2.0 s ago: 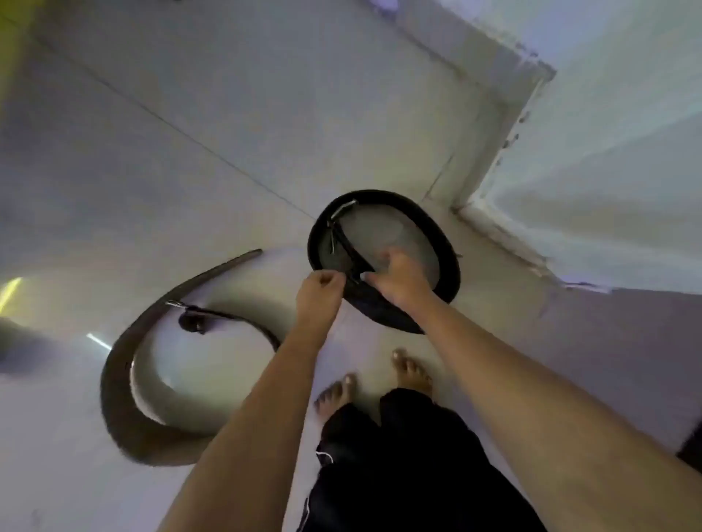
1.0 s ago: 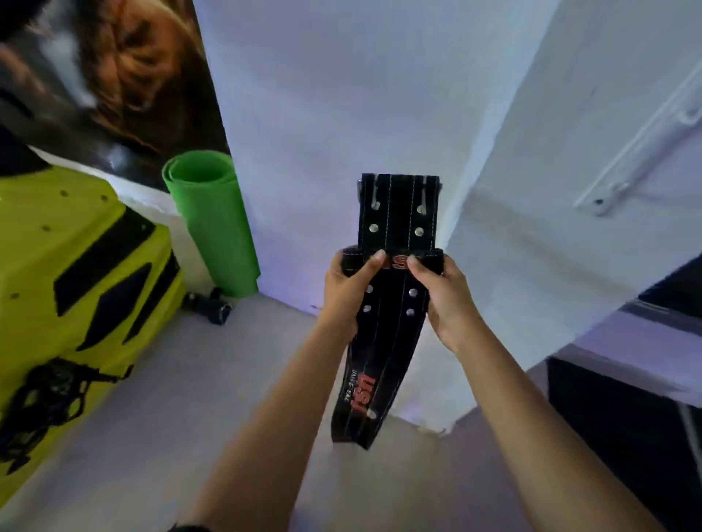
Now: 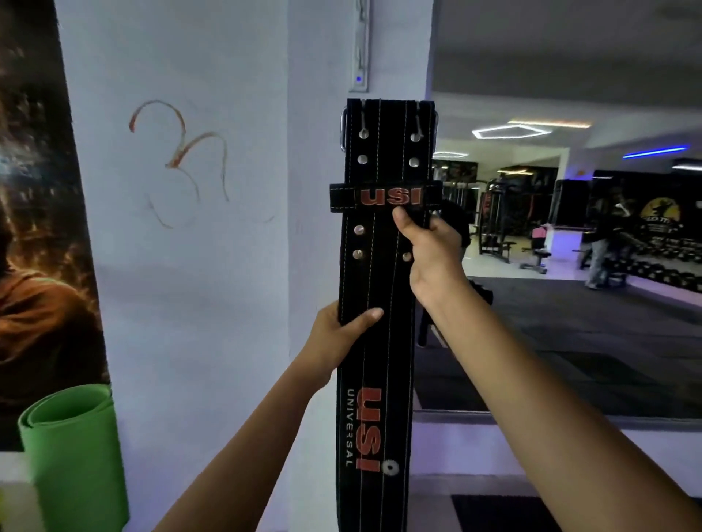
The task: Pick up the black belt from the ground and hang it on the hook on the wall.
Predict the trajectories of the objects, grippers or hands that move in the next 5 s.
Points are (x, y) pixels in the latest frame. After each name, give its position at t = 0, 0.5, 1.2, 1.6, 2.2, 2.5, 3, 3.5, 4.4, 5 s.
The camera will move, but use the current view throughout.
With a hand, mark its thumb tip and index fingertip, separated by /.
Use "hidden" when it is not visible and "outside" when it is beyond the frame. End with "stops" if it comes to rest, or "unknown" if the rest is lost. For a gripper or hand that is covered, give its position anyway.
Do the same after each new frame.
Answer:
black USI weightlifting belt: (375, 389) (373, 379) (374, 378) (379, 398) (372, 403) (375, 401) (379, 399) (378, 417) (368, 447) (389, 455)
left hand: (378, 309)/(379, 306) (378, 395)/(383, 386) (368, 390)/(372, 381) (372, 323)/(380, 316) (377, 224)/(379, 222) (374, 219)/(378, 219) (362, 208)/(369, 210) (365, 220)/(372, 222) (341, 193)/(366, 209) (363, 182)/(366, 179)
right hand: (392, 209)/(401, 213) (396, 202)/(404, 210) (399, 210)/(409, 221) (408, 216)/(411, 230) (389, 365)/(390, 340) (391, 357)/(390, 337) (386, 415)/(385, 393) (394, 301)/(387, 299) (398, 238)/(408, 229) (402, 262)/(412, 249)

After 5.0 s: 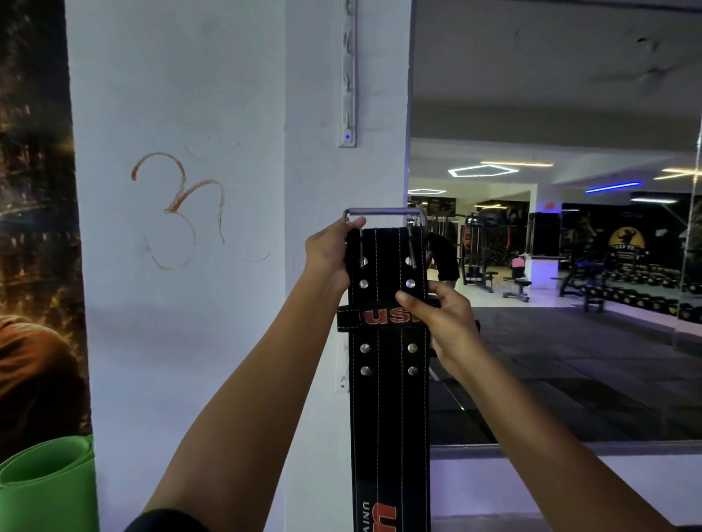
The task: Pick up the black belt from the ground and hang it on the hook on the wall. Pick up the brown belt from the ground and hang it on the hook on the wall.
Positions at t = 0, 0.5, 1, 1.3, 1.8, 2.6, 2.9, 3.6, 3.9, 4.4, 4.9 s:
black USI weightlifting belt: (392, 483) (370, 461) (341, 414) (337, 356) (353, 277) (351, 282) (345, 301) (344, 308) stops
left hand: (358, 227)/(361, 224) (332, 207)/(336, 205) (309, 183)/(322, 184) (310, 151)/(322, 160) (322, 110)/(326, 115) (326, 129)/(328, 131) (343, 148)/(327, 136) (302, 317)/(301, 304) (253, 470)/(251, 453) outside outside
right hand: (396, 295)/(404, 284) (412, 208)/(397, 218) (383, 168)/(368, 183) (379, 151)/(367, 161) (380, 102)/(377, 112) (377, 124)/(375, 135) (368, 149)/(371, 159) (333, 317)/(346, 301) (302, 468)/(315, 441) outside outside

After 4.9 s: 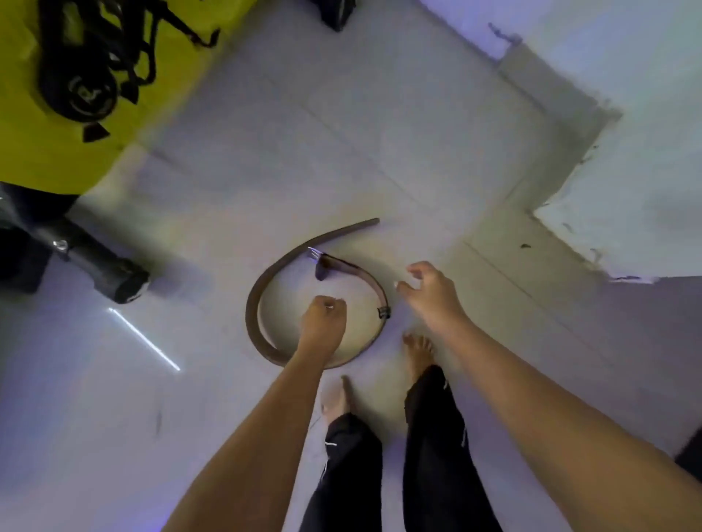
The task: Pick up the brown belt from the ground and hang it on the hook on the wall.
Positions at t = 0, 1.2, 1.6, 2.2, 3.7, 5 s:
brown and black Rishi Fitness belt: (254, 318) (395, 299) hidden hidden hidden hidden
left hand: (338, 303)/(333, 316) (466, 163)/(472, 167) unknown
right hand: (396, 284)/(408, 270) (489, 168)/(487, 174) unknown

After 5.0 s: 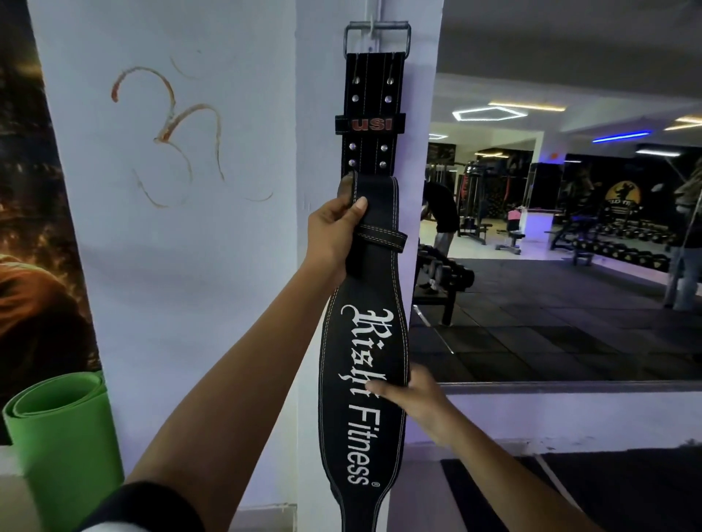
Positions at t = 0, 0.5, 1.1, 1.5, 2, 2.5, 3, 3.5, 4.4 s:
brown and black Rishi Fitness belt: (364, 389) (370, 381) (359, 407) (341, 423) (365, 409) (350, 368) (345, 242) (370, 181) (365, 180)
left hand: (364, 203)/(368, 198) (363, 184)/(367, 180) (368, 222)/(376, 213) (361, 261)/(367, 254) (336, 161)/(348, 175) (336, 139)/(350, 141) (333, 30)/(345, 40) outside outside
right hand: (365, 385)/(366, 366) (374, 390)/(373, 369) (379, 189)/(377, 213) (373, 192)/(371, 195) (366, 198)/(367, 195) (383, 128)/(372, 129) (383, 34)/(365, 46) outside outside/(393, 6)

